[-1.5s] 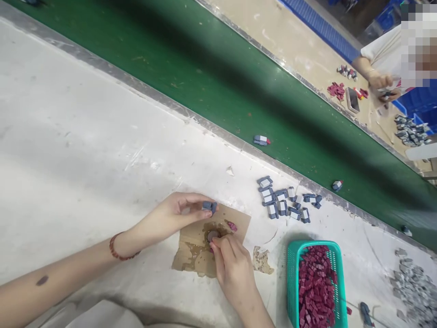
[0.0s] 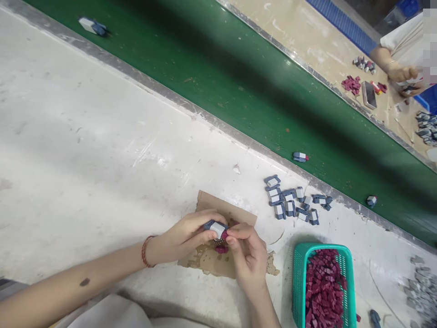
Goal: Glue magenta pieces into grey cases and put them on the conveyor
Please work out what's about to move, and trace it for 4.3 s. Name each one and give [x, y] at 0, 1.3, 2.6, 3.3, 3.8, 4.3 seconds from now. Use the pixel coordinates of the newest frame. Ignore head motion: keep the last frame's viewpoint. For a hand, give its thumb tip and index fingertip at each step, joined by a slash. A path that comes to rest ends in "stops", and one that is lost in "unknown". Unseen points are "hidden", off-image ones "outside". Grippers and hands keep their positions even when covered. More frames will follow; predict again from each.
grey case: [216, 228] [259, 133] [374, 196] stops
grey case: [272, 181] [272, 181] [213, 202] [212, 221] [215, 234] [215, 234]
magenta piece: [225, 235] [259, 133] [287, 142] stops
magenta piece: hidden hidden [217, 243] [227, 242] [225, 237] [224, 235]
left hand: [219, 228]/[225, 230] [254, 134]/[253, 125] [226, 208]/[219, 205] [215, 224]/[218, 216] [219, 238]/[226, 229] [219, 239]/[225, 230]
right hand: [231, 236]/[224, 239] [320, 268]/[311, 264] [220, 240]/[214, 249] [229, 235]/[224, 241] [230, 234]/[228, 237] [224, 230]/[223, 238]

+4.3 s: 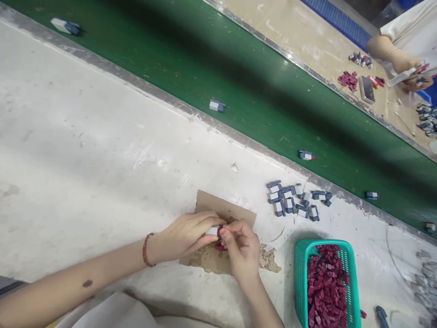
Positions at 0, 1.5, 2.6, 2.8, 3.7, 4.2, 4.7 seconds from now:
grey case: [213, 231] [340, 166] stops
grey case: [217, 106] [257, 131] [213, 216] [213, 218] [212, 230] [216, 235] [247, 179]
magenta piece: [221, 231] [350, 171] stops
magenta piece: hidden [330, 262] [217, 238] [216, 240] [222, 236] [227, 238] [261, 186]
left hand: [218, 236]/[225, 228] [255, 133]/[257, 130] [219, 221]/[223, 207] [219, 227]/[226, 211] [220, 233]/[225, 233] [222, 232]/[212, 243] [240, 183]/[240, 173]
right hand: [223, 227]/[222, 235] [328, 265]/[320, 257] [221, 237]/[215, 247] [221, 236]/[215, 248] [231, 234]/[225, 235] [230, 231]/[226, 237] [319, 260]/[310, 253]

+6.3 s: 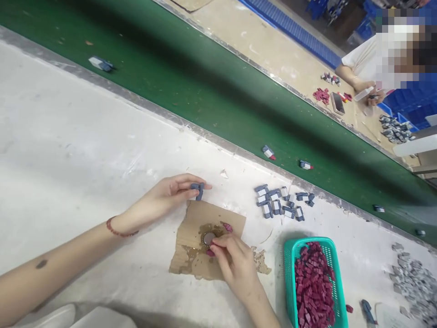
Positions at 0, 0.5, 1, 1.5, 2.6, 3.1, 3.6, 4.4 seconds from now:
grey case: [197, 190] [196, 205] [198, 217] [204, 229] [217, 240] [253, 148] [266, 149] [266, 149]
grey case: [101, 64] [101, 64] [101, 64] [101, 64] [101, 64] [101, 64] [212, 123] [210, 192]
magenta piece: [212, 244] [210, 237] [217, 235] [217, 232] [227, 241] [262, 149] [273, 146] [273, 146]
left hand: [206, 192]/[207, 185] [202, 212]/[206, 195] [204, 222]/[208, 222] [207, 237]/[213, 239] [210, 245]/[219, 237] [242, 147]/[241, 140] [214, 129]/[211, 117] [213, 194]/[211, 198]
right hand: [217, 246]/[209, 248] [212, 241]/[205, 248] [221, 237]/[217, 239] [224, 234]/[221, 235] [257, 245]/[248, 244] [300, 247]/[296, 247] [305, 251]/[304, 250] [230, 242]/[229, 246]

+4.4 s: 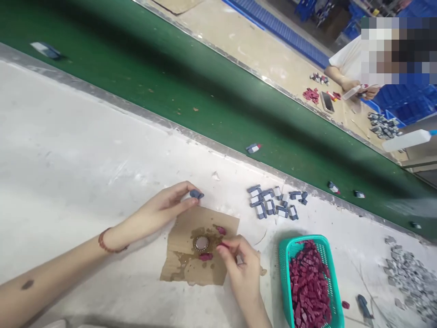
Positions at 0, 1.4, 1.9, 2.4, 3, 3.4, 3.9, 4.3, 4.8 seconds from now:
grey case: [196, 194] [186, 219] [193, 239] [193, 240] [193, 243] [201, 237] [226, 137] [243, 143] [243, 143]
grey case: [46, 50] [46, 50] [46, 50] [46, 50] [46, 50] [46, 50] [46, 50] [191, 121] [203, 154]
magenta piece: [224, 245] [198, 241] [208, 239] [203, 239] [203, 242] [212, 237] [235, 137] [250, 141] [250, 141]
magenta piece: hidden hidden hidden hidden hidden hidden hidden [297, 256] [252, 239]
left hand: [201, 197]/[200, 200] [190, 223]/[196, 226] [198, 242]/[201, 248] [200, 245]/[200, 249] [200, 247]/[197, 253] [196, 237]/[201, 227] [225, 139]/[225, 137] [193, 123]/[192, 115] [205, 147]/[206, 153]
right hand: [222, 244]/[221, 248] [204, 244]/[195, 254] [216, 237]/[214, 242] [211, 233]/[210, 242] [205, 242]/[206, 249] [255, 251]/[248, 255] [290, 255]/[283, 253] [298, 260]/[293, 250] [254, 240]/[249, 233]

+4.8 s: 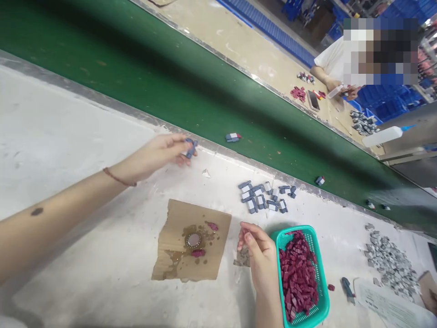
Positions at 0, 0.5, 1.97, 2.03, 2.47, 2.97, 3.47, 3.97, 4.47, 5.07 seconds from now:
grey case: [190, 148] [166, 198] [176, 227] [177, 227] [178, 228] [196, 183] [214, 137] [231, 140] stops
grey case: hidden [40, 71] [40, 71] [40, 71] [40, 71] [40, 71] [40, 71] [117, 107] [162, 128] [168, 201]
magenta piece: [244, 231] [193, 236] [192, 227] [191, 227] [187, 227] [202, 246] [223, 139] [239, 142] stops
magenta piece: hidden hidden hidden hidden hidden hidden hidden hidden [250, 235] [195, 238]
left hand: [193, 143]/[195, 149] [179, 199]/[183, 193] [185, 227]/[183, 236] [185, 227]/[183, 237] [187, 229]/[187, 238] unknown
right hand: [245, 232]/[241, 226] [204, 242]/[192, 236] [201, 232]/[195, 228] [200, 232]/[193, 228] [197, 234]/[187, 228] [220, 249]/[211, 247] [291, 239]/[283, 237] [290, 246]/[289, 244] [251, 235]/[249, 232] [197, 241]/[189, 245]

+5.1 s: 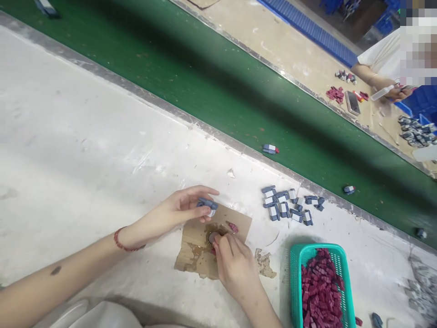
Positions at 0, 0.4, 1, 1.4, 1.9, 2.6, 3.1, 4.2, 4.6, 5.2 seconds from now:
grey case: [208, 207] [210, 209] [209, 213] [210, 228] [211, 229] [215, 236] [227, 161] [257, 143] stops
grey case: [269, 191] [269, 191] [269, 191] [269, 191] [269, 191] [269, 191] [269, 191] [256, 188] [210, 183] [196, 194]
magenta piece: [216, 240] [214, 236] [212, 236] [227, 233] [221, 228] [226, 237] [237, 161] [266, 145] stops
magenta piece: hidden hidden hidden hidden hidden hidden hidden [261, 247] [212, 240] [211, 239]
left hand: [215, 212]/[219, 199] [216, 219]/[219, 209] [211, 215]/[211, 220] [211, 229]/[210, 235] [212, 234]/[212, 238] [213, 239]/[212, 243] [220, 162]/[222, 157] [255, 190]/[260, 189] [216, 182]/[217, 173] [209, 197]/[204, 187]
right hand: [219, 244]/[210, 246] [222, 247]/[209, 249] [221, 244]/[211, 252] [230, 238]/[226, 237] [224, 236]/[219, 236] [221, 240]/[218, 243] [308, 272]/[303, 268] [264, 249]/[259, 244] [215, 244]/[207, 249] [218, 242]/[209, 248]

